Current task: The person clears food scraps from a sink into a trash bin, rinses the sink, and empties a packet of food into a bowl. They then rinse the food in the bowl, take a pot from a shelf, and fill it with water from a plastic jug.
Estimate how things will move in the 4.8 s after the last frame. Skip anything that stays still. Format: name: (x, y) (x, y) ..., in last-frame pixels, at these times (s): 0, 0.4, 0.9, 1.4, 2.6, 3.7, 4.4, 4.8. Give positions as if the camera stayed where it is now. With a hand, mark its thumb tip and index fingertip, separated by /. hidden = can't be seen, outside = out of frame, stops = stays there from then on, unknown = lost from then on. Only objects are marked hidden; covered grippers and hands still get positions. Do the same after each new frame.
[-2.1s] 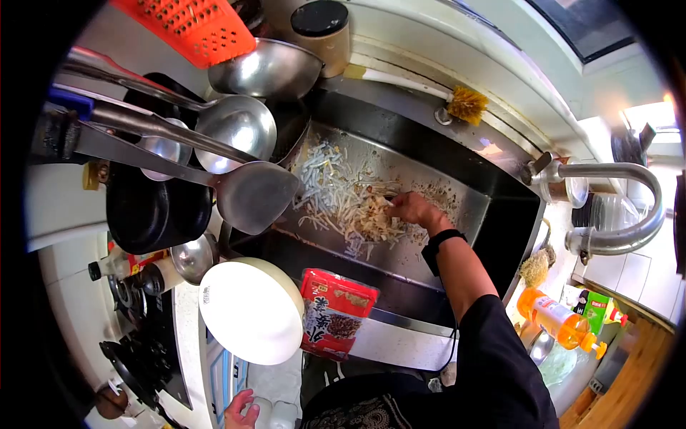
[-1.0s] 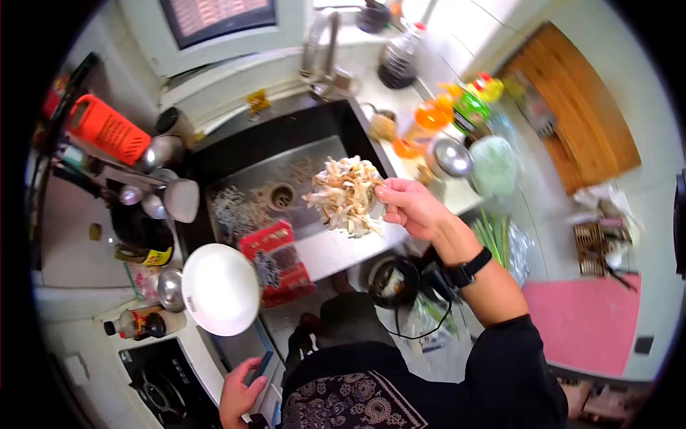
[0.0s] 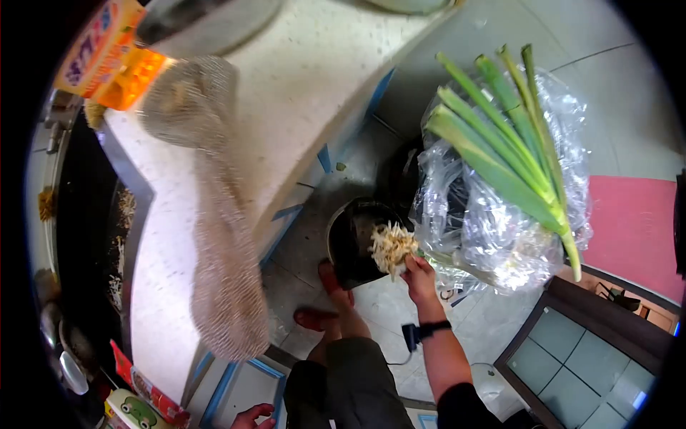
round metal sink strainer: (393, 249) (393, 282) (393, 279) (396, 291) (408, 358) (138, 254) (133, 265) (133, 265)
black trash bin liner: (362, 242) (362, 242) (367, 237) (361, 240) (318, 301) hidden hidden hidden
left hand: (272, 420)/(270, 408) (299, 349)/(298, 343) (358, 276)/(357, 269) (319, 261)/(312, 254) (269, 395)/(269, 385) outside outside outside
right hand: (406, 257)/(405, 261) (403, 283)/(403, 287) (406, 284)/(407, 289) (411, 294)/(411, 296) (434, 358)/(439, 359) (137, 237)/(143, 231) (133, 214)/(128, 190) (94, 248)/(95, 231)

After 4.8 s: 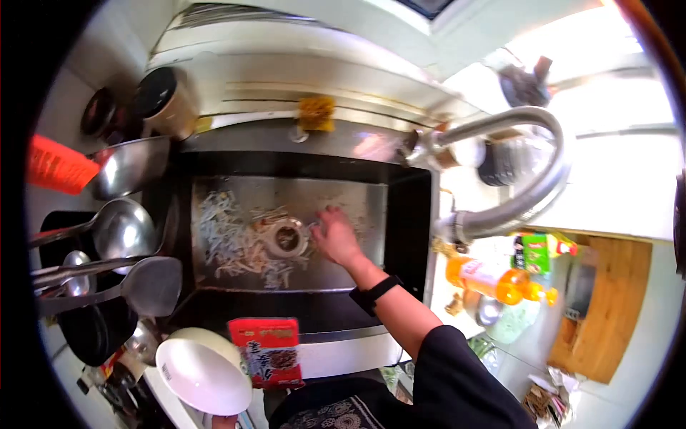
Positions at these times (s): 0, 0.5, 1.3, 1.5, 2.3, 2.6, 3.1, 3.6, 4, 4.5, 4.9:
worn yellow-brown scouring sponge: (444, 246) (420, 218) (285, 232) (346, 205) (263, 228) (262, 188) (198, 199) (211, 214) (208, 246) (202, 256) (246, 266)
left hand: (233, 406)/(234, 406) (223, 399)/(217, 390) (237, 415)/(232, 410) (237, 416)/(234, 410) (235, 412)/(230, 405) (233, 414)/(229, 406) (235, 425)/(231, 417) (230, 414)/(226, 406) (231, 417)/(228, 410) (231, 421)/(227, 412) (187, 421)/(182, 398)
right hand: (315, 230)/(320, 213) (415, 239)/(420, 214) (297, 234)/(302, 213) (343, 212)/(349, 191) (286, 231)/(273, 226) (278, 199)/(269, 186) (212, 203)/(200, 204) (230, 214)/(215, 214) (218, 263)/(213, 265) (205, 277)/(198, 276) (266, 283)/(262, 282)

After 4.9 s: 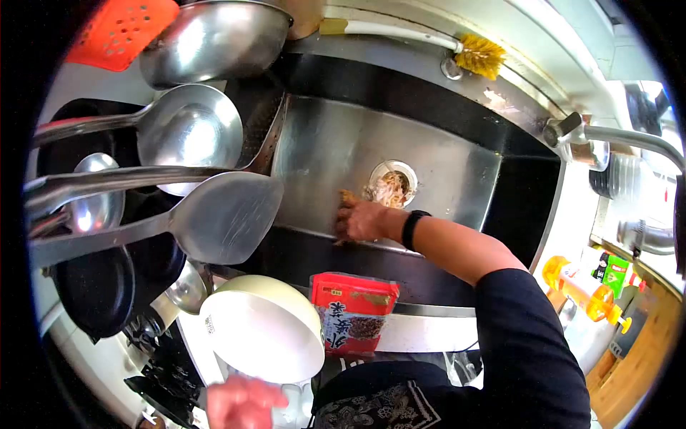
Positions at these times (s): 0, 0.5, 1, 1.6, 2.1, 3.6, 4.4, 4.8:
round metal sink strainer: (392, 186) (392, 186) (392, 186) (392, 186) (392, 186) (392, 186) (398, 192) (474, 226)
worn yellow-brown scouring sponge: (347, 209) (348, 236) (399, 223) (443, 174) (446, 148) (449, 158) stops
left hand: (249, 426)/(246, 393) (306, 303)/(293, 235) (354, 261)/(337, 199) (344, 279)/(334, 232) (341, 283)/(331, 243) (387, 250)/(375, 215) (386, 313)/(375, 278) (377, 380)/(381, 344)
right hand: (355, 232)/(348, 230) (356, 248)/(346, 239) (404, 235)/(395, 229) (441, 177)/(451, 166) (427, 164)/(427, 156) (387, 160)/(381, 150) (409, 188)/(412, 177) (489, 223)/(485, 217)

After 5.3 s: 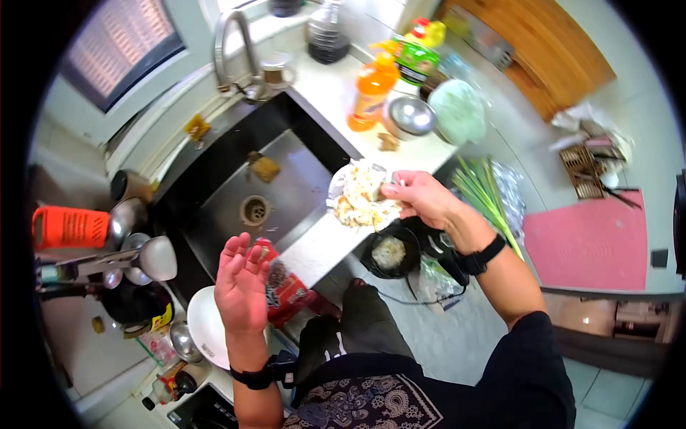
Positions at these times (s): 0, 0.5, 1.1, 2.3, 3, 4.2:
round metal sink strainer: (361, 194) (435, 266) (404, 254) (384, 210) (255, 206) (250, 211)
left hand: (236, 258)/(234, 238) (376, 283)/(368, 265) (362, 305)/(353, 298) (276, 282)/(272, 265) (222, 263)/(220, 251) (225, 215)/(225, 208)
right hand: (382, 187)/(393, 194) (444, 269)/(445, 275) (410, 258)/(413, 262) (411, 197)/(423, 203) (262, 198)/(266, 194) (245, 106)/(246, 97)

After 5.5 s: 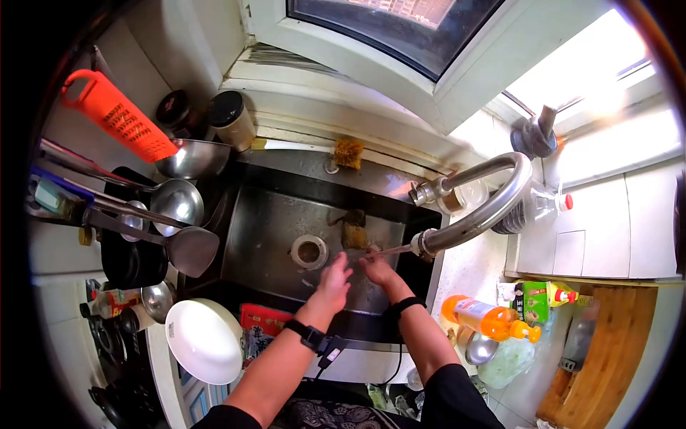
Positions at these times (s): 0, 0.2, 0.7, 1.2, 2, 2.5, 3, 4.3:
worn yellow-brown scouring sponge: (355, 231) (353, 228) (394, 240) (338, 302) (292, 291) (252, 272) (232, 248) (273, 201)
left hand: (343, 253)/(344, 254) (326, 262)/(327, 261) (315, 267)/(325, 261) (234, 279)/(252, 263) (165, 314)/(184, 285) (165, 305)/(180, 281) (209, 286)/(224, 266) (208, 300)/(225, 278)
right hand: (358, 260)/(364, 250) (354, 254)/(351, 234) (388, 255)/(390, 246) (336, 313)/(337, 308) (292, 286)/(293, 281) (259, 270)/(245, 264) (234, 266)/(229, 260) (265, 212)/(266, 202)

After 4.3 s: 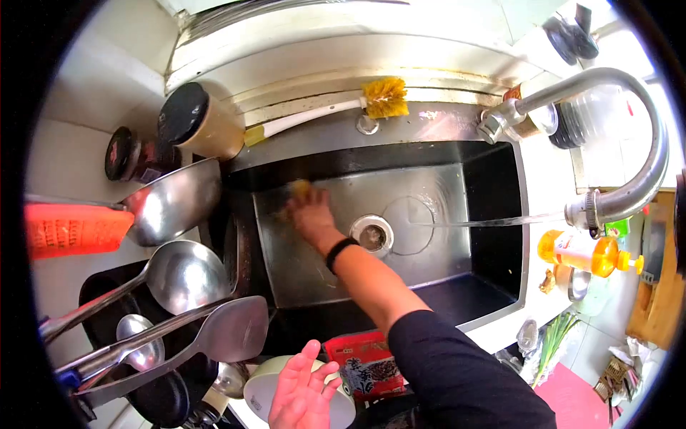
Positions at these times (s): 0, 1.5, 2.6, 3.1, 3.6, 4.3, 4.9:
worn yellow-brown scouring sponge: (299, 195) (371, 234) (401, 252) (444, 228) (469, 226) (481, 255) (391, 244)
left hand: (299, 401)/(301, 353) outside/(330, 378) (347, 427)/(340, 375) (357, 427)/(351, 372) outside/(378, 384) outside/(341, 409) outside/(362, 397)
right hand: (296, 213)/(292, 200) (378, 260)/(373, 253) (403, 258)/(401, 254) (446, 233)/(445, 229) (470, 241)/(470, 235) (476, 261)/(476, 256) (397, 253)/(392, 248)

